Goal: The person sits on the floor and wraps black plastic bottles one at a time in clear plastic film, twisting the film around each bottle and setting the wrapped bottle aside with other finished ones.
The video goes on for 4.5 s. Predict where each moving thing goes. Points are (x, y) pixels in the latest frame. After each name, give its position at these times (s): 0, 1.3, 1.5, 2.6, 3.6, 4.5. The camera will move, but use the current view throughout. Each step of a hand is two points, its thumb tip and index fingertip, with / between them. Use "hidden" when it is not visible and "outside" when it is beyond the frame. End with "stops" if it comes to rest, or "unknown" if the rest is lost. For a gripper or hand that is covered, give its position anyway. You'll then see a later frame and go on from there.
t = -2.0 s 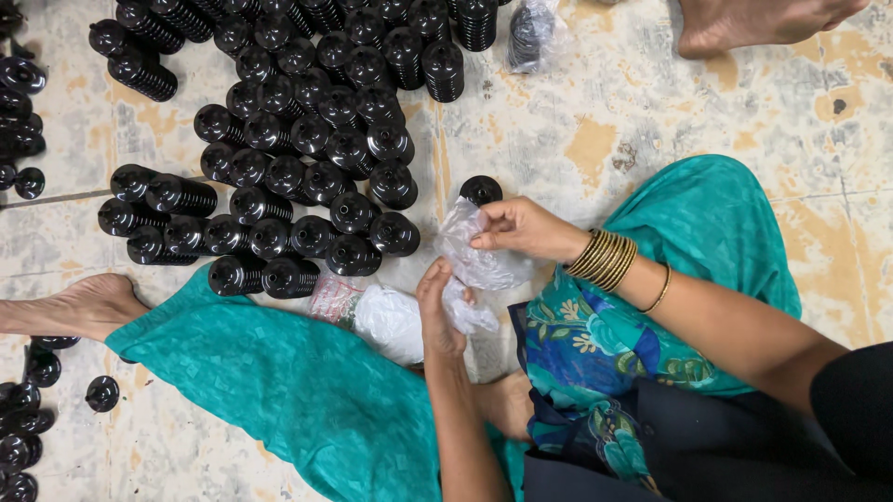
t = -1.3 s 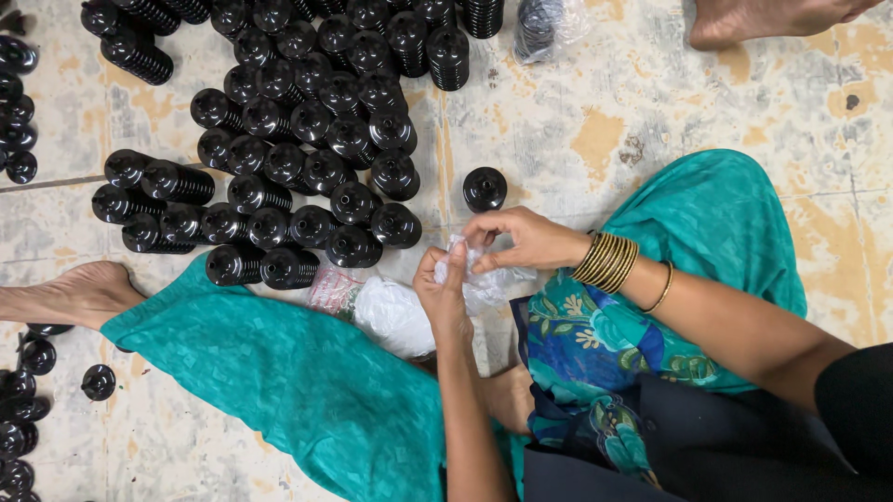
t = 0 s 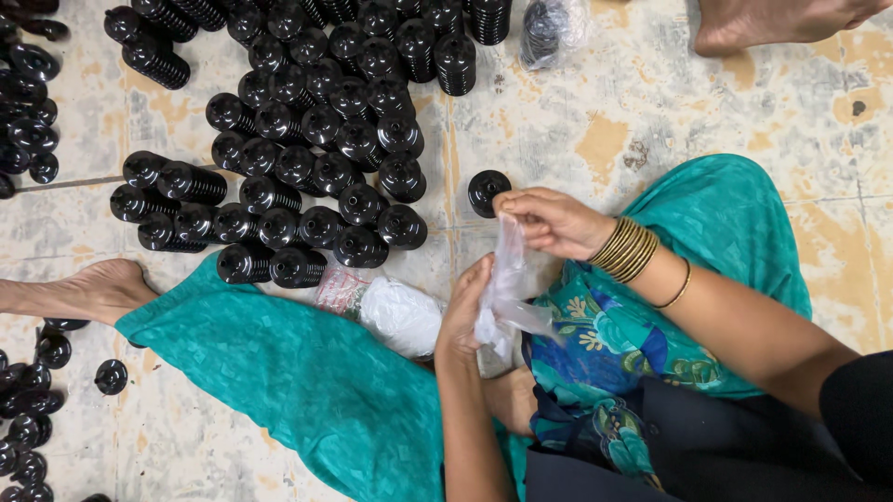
black ribbed plastic bottle: (488, 192) (488, 192) (488, 192) (495, 206) outside outside
black ribbed plastic bottle: (455, 64) (455, 64) (455, 64) (455, 64) (454, 65) (488, 176)
clear plastic film bag: (508, 276) (542, 231) (516, 223) (490, 211) outside outside
left hand: (486, 268)/(501, 262) (500, 237)/(502, 238) (468, 221)/(469, 220) (471, 226)/(465, 225) (487, 240)/(483, 240) (452, 256)/(425, 234)
right hand: (510, 207)/(501, 218) (517, 173)/(507, 181) (510, 178)/(494, 161) (518, 217)/(488, 165) (444, 98)/(434, 42) (473, 240)/(477, 236)

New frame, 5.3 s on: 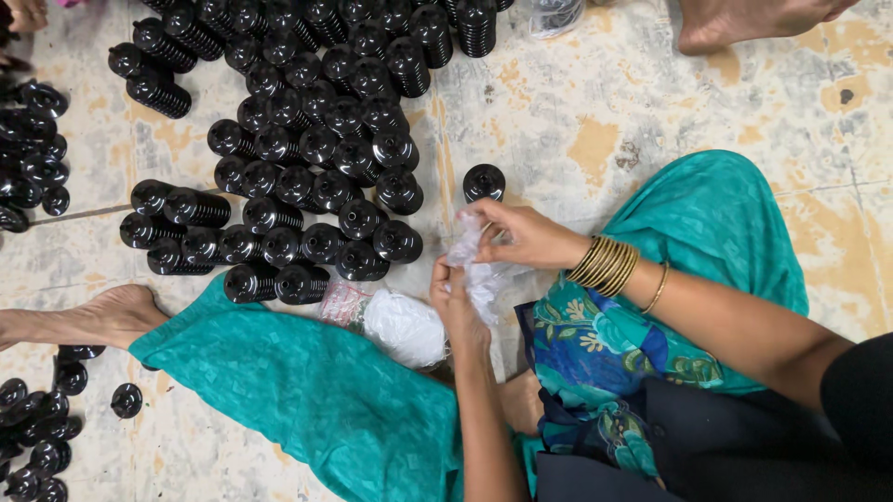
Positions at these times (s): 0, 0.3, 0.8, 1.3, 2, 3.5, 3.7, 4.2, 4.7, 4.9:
clear plastic film bag: (474, 257) (477, 267) hidden hidden (491, 285) (489, 312) (498, 303) (515, 257) (490, 209) (495, 216)
left hand: (462, 265)/(461, 259) (451, 271)/(461, 257) (467, 246)/(469, 239) (471, 225)/(468, 217) (454, 254)/(455, 256) (450, 259)/(450, 261) (444, 253)/(448, 269) (461, 267)/(475, 264) (455, 200)/(457, 201) (456, 199)/(458, 203)
right hand: (485, 250)/(474, 220) (483, 239)/(470, 234) (468, 276)/(447, 261) (456, 243)/(443, 227) (483, 232)/(439, 214) (471, 256)/(465, 253) (472, 258)/(468, 253) (487, 203)/(483, 213) (481, 160)/(484, 159) (485, 165)/(487, 165)

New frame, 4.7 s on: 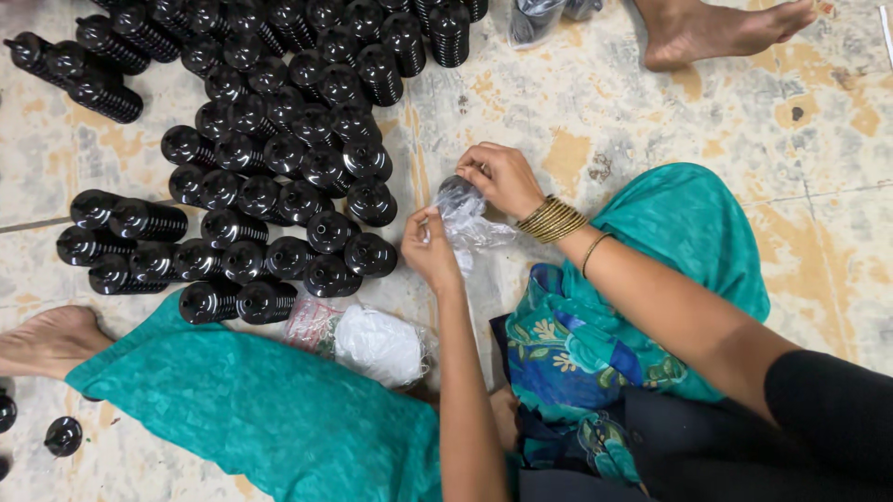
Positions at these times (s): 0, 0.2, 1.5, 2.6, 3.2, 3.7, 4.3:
black ribbed plastic bottle: (459, 197) (459, 197) (486, 248) (476, 258) (483, 262) (483, 262) (476, 255)
clear plastic film bag: (470, 219) (475, 226) (490, 253) (477, 263) (481, 269) (486, 268) (476, 266)
left hand: (434, 210)/(436, 211) (435, 209)/(437, 213) (463, 267)/(457, 263) (448, 272)/(446, 274) (448, 284)/(444, 286) (461, 278)/(460, 283) (470, 281)/(446, 265)
right hand: (462, 170)/(465, 168) (465, 174)/(466, 175) (502, 234)/(492, 226) (496, 231)/(479, 213) (501, 240)/(485, 221) (499, 235)/(482, 223) (491, 237)/(483, 224)

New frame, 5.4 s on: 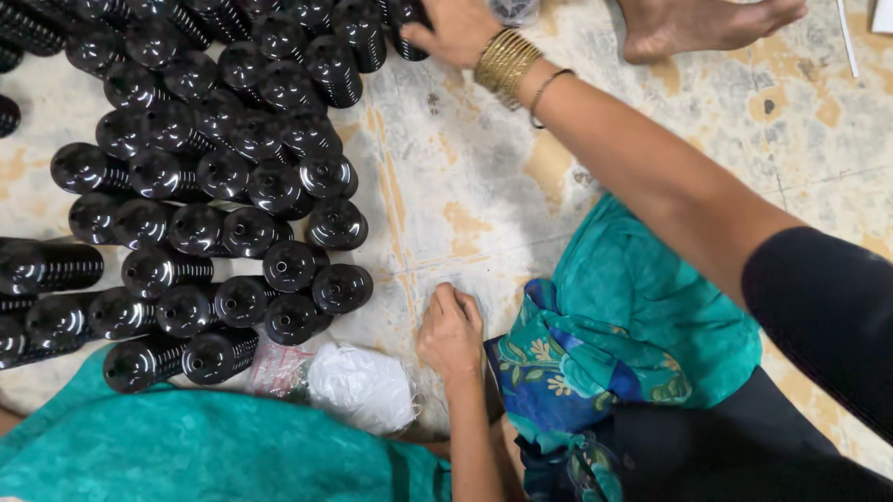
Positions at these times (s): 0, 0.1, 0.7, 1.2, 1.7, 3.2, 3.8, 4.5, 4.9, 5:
black ribbed plastic bottle: (409, 33) (409, 31) (466, 268) stops
clear plastic film bag: hidden hidden (424, 341) (453, 262) (434, 314) (462, 326) (459, 312) (456, 217) (454, 218) (452, 225)
clear plastic film bag: hidden hidden hidden (438, 339) (436, 351) hidden (447, 349) (433, 287) (442, 294) (445, 303)
left hand: (453, 290)/(450, 297) (452, 289)/(449, 296) (397, 305)/(379, 281) (420, 294)/(412, 268) (417, 283)/(411, 281) (419, 276)/(416, 287) (413, 287)/(421, 295) (398, 234)/(404, 235) (412, 248)/(413, 251) (416, 252)/(418, 256)

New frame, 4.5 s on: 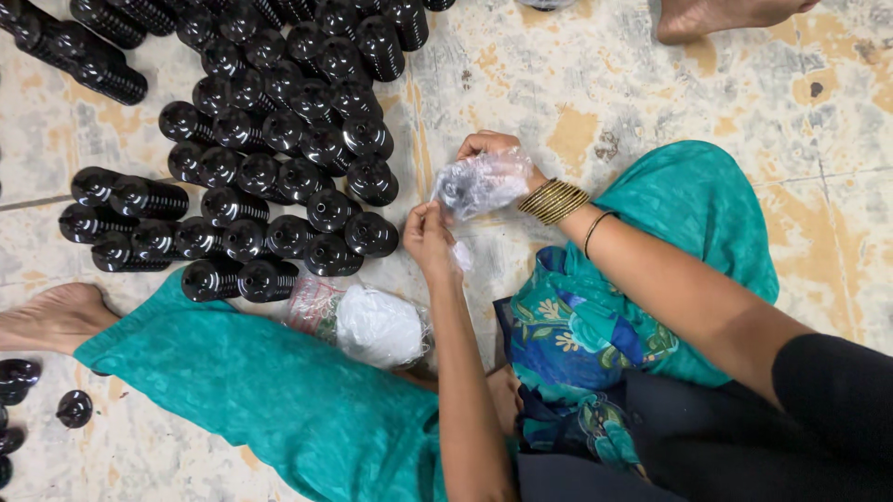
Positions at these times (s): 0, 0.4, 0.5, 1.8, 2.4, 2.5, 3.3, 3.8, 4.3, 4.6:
black ribbed plastic bottle: (371, 180) (371, 180) (371, 180) (371, 180) (368, 161) (369, 166) (447, 224) (466, 202) stops
clear plastic film bag: (481, 183) (480, 183) (477, 189) hidden (502, 6) stops
clear plastic film bag: (462, 257) (470, 264) (471, 272) hidden hidden hidden (433, 288) (438, 263) (465, 288) (472, 283)
left hand: (434, 204)/(439, 206) (445, 219)/(446, 222) (448, 223)/(450, 226) (465, 240)/(462, 249) (461, 233)/(455, 238) (461, 231)/(452, 236) (421, 277)/(393, 245) (439, 270)/(420, 243) (415, 261)/(415, 254) (434, 259)/(429, 253)
right hand: (464, 170)/(464, 166) (470, 185)/(466, 178) (474, 188)/(472, 179) (424, 65)/(408, 26) (368, 213)/(341, 176) (379, 236)/(355, 193) (446, 224)/(433, 202) (453, 238)/(444, 227) (464, 273)/(445, 243) (451, 262)/(442, 248)

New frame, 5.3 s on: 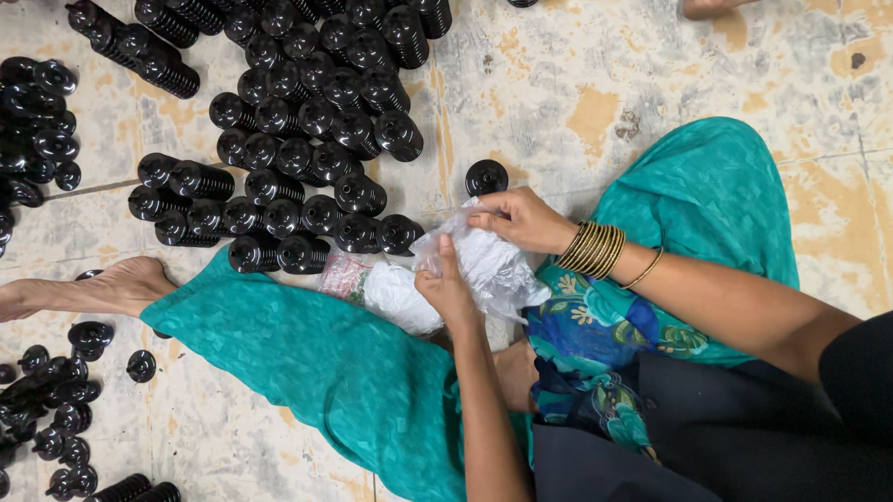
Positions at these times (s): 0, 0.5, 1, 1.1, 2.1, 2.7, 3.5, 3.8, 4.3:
clear plastic film bag: (483, 262) (485, 260) (490, 263) (493, 265) (512, 232) (496, 205) (493, 220) (497, 240) (498, 237)
left hand: (444, 238)/(453, 248) (446, 238)/(451, 240) (453, 238)/(458, 249) (449, 236)/(455, 256) (473, 205)/(476, 205) (451, 182)/(447, 187) (444, 189)/(443, 193) (454, 226)/(450, 218) (454, 223)/(450, 217)
right hand: (471, 224)/(465, 224) (472, 219)/(463, 215) (472, 223)/(468, 224) (472, 237)/(470, 232) (514, 164)/(492, 143) (491, 164)/(483, 158) (489, 180)/(476, 172) (492, 186)/(477, 177) (497, 176)/(488, 174)

